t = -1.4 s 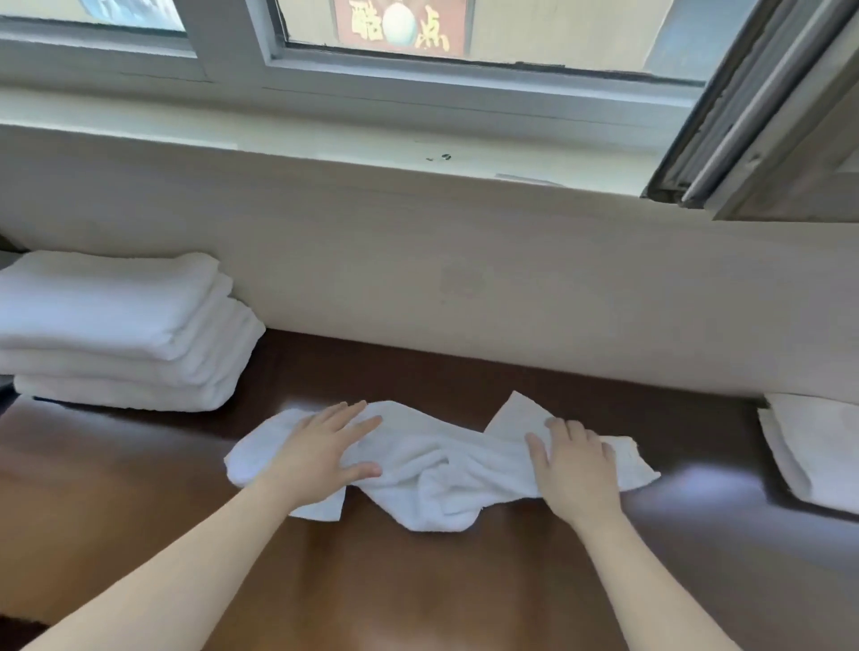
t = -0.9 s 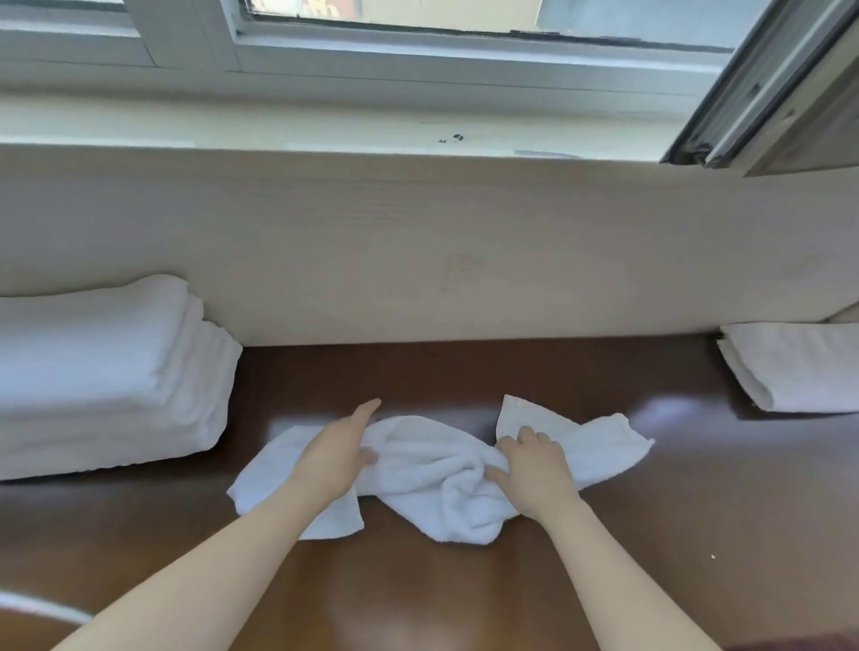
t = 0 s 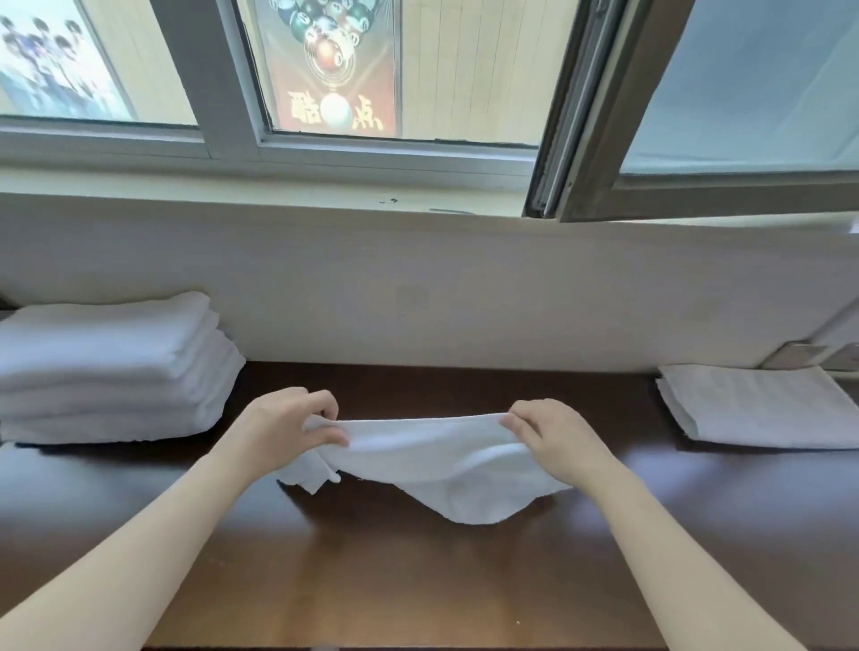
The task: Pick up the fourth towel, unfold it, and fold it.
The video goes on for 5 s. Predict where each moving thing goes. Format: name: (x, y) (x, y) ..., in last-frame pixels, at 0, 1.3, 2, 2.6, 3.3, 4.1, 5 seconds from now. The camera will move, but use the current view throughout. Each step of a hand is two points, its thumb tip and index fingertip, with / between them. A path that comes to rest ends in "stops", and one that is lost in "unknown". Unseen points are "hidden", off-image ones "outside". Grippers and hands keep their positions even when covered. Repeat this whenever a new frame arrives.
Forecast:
white hand towel: (436, 459) (415, 321) (408, 476) (422, 449) (422, 449) (468, 499) (444, 472)
left hand: (348, 435)/(327, 426) (282, 297)/(281, 298) (326, 547)/(316, 540) (408, 454)/(408, 422) (556, 435)/(559, 431) (563, 443)/(538, 440) (597, 478)/(603, 447)
right hand: (506, 414)/(530, 440) (557, 311)/(551, 307) (530, 508)/(539, 524) (481, 456)/(498, 434) (549, 516)/(567, 499) (572, 524)/(606, 512) (560, 530)/(592, 510)

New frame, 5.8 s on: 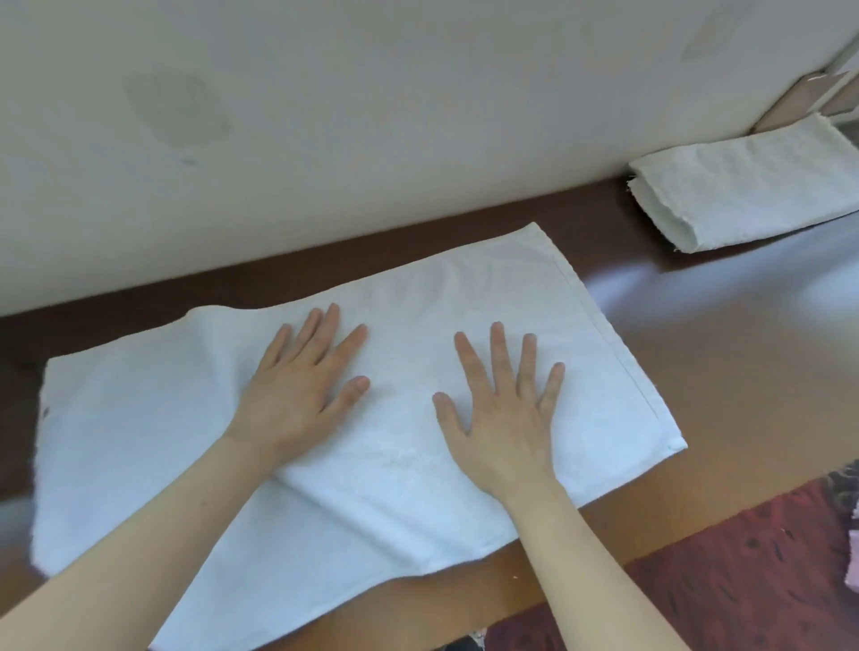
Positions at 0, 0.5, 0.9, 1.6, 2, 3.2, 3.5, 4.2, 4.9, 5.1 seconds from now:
white hand towel: (369, 423) (369, 423) (369, 423) (369, 423) (339, 440) (333, 411) (341, 408) (340, 417) stops
left hand: (360, 373)/(358, 324) (264, 408)/(253, 351) (217, 415)/(198, 357) (66, 539)/(62, 492) (75, 532)/(22, 501) (56, 362)/(29, 357) (58, 373)/(55, 349) (104, 584)/(71, 523) (343, 444)/(305, 388) (454, 372)/(429, 318)
right hand: (445, 392)/(468, 332) (390, 358)/(413, 302) (253, 411)/(270, 341) (115, 529)/(125, 450) (110, 530)/(121, 457) (137, 531)/(148, 457) (140, 530)/(150, 457) (193, 486)/(223, 415) (526, 377)/(545, 323) (555, 375)/(571, 324)

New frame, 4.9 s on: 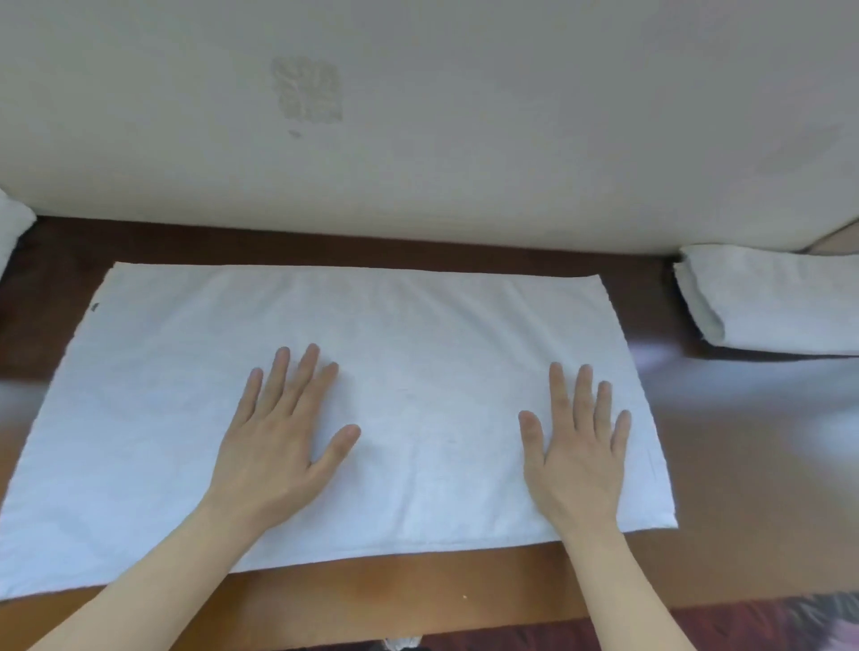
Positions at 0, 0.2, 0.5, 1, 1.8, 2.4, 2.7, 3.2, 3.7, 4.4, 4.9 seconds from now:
white hand towel: (352, 400) (352, 400) (352, 400) (352, 400) (382, 431) (279, 379) (200, 403) (200, 408) (218, 405) (231, 409) (222, 415)
left hand: (349, 421)/(329, 360) (467, 387)/(457, 332) (550, 373)/(533, 329) (621, 331)/(635, 304) (574, 329)/(542, 310) (240, 318)/(189, 272) (92, 341)/(44, 287) (91, 333)/(62, 334) (75, 276)/(50, 244) (86, 257)/(69, 245) (107, 250)/(96, 246)
right hand: (532, 412)/(563, 369) (558, 419)/(586, 377) (586, 411)/(614, 374) (644, 419)/(667, 405) (615, 379)/(588, 425) (174, 368)/(210, 426) outside/(23, 460) outside (123, 382)/(193, 396) (277, 328)/(324, 296) (234, 299)/(283, 265)

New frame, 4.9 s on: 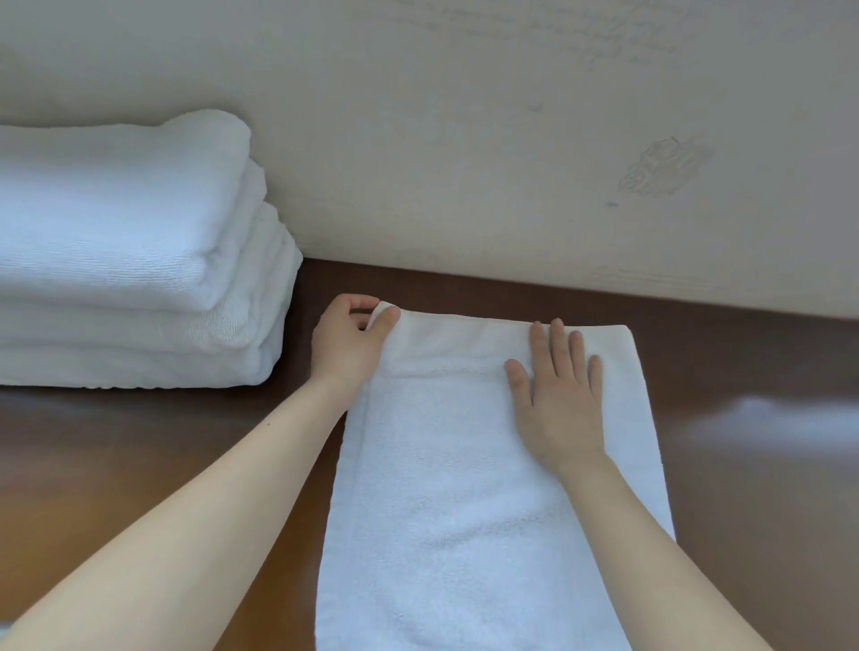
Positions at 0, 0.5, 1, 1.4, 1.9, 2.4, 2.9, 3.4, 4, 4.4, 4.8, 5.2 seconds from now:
white hand towel: (494, 477) (502, 473) (504, 462) (504, 458) (499, 454) (507, 454) (504, 458) (507, 466) (517, 475) stops
left hand: (392, 303)/(377, 297) (408, 305)/(399, 312) (407, 311)/(403, 303) (411, 300)/(402, 302) (409, 298)/(407, 299) (407, 305)/(386, 302) (411, 312)/(391, 293) (393, 376)/(365, 360) (427, 488)/(396, 447) (471, 574)/(461, 491) (509, 592)/(495, 505) (534, 516)/(522, 440)
right hand: (517, 362)/(539, 322) (607, 341)/(606, 330) (637, 335)/(627, 330) (638, 335)/(626, 330) (630, 334)/(620, 332) (639, 331)/(657, 319) (634, 347)/(636, 357) (628, 412)/(656, 427) (669, 494)/(660, 451) (607, 553)/(626, 487) (562, 581)/(576, 502) (570, 522)/(596, 451)

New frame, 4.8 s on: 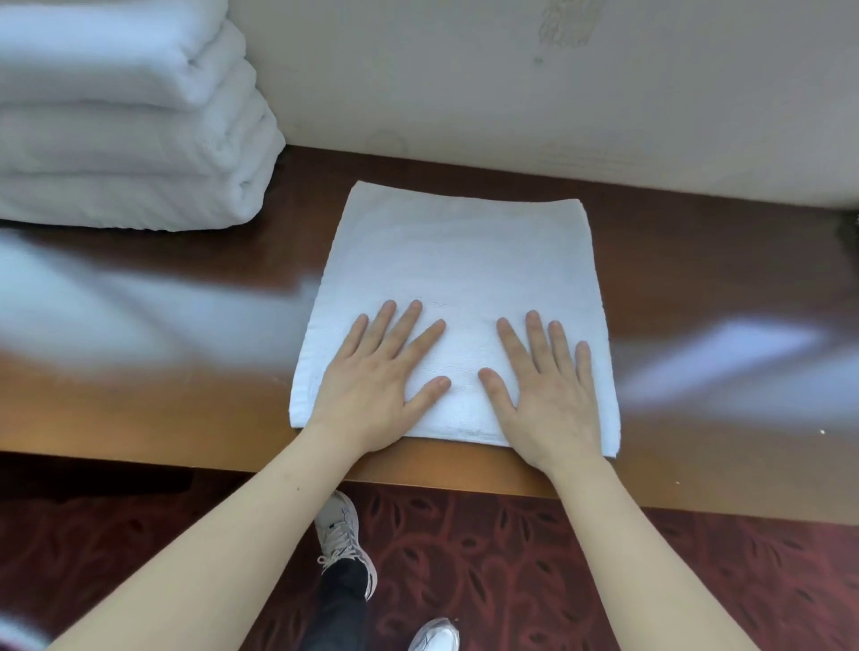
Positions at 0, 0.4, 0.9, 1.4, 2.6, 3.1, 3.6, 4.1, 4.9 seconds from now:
white hand towel: (463, 311) (463, 311) (463, 311) (454, 308) (482, 286) (496, 323) (490, 302) stops
left hand: (442, 373)/(436, 314) (467, 317)/(460, 261) (423, 232)/(411, 187) (417, 220)/(413, 183) (440, 255)/(434, 210) (479, 240)/(464, 209) (472, 240)/(454, 199) (457, 217)/(439, 180) (424, 362)/(428, 309)
right hand: (489, 369)/(508, 318) (496, 318)/(523, 269) (532, 319)/(561, 285) (531, 316)/(561, 283) (534, 231)/(530, 204) (549, 307)/(579, 285) (524, 228)/(525, 199) (523, 225)/(537, 193) (504, 359)/(510, 312)

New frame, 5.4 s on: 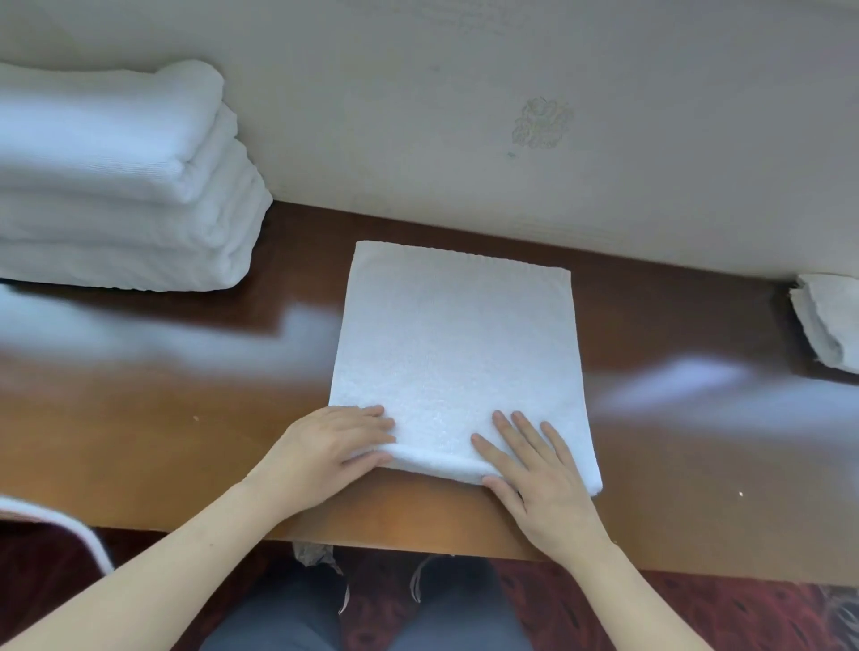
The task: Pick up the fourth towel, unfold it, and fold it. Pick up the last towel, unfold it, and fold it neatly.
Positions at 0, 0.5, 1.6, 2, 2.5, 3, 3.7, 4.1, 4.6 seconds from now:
white hand towel: (459, 360) (460, 342) (458, 312) (458, 312) (458, 312) (458, 312) (458, 312) (458, 312) (465, 298)
left hand: (389, 454)/(393, 440) (386, 338)/(378, 335) (461, 275)/(455, 244) (402, 253)/(390, 229) (452, 266)/(450, 238) (388, 261)/(374, 229) (426, 324)/(426, 286) (436, 360)/(437, 311) (449, 307)/(425, 300)
right hand: (489, 471)/(478, 434) (553, 384)/(567, 407) (478, 276)/(484, 250) (526, 274)/(536, 253) (459, 273)/(466, 242) (535, 290)/(549, 264) (501, 308)/(505, 274) (492, 368)/(508, 312) (530, 352)/(510, 319)

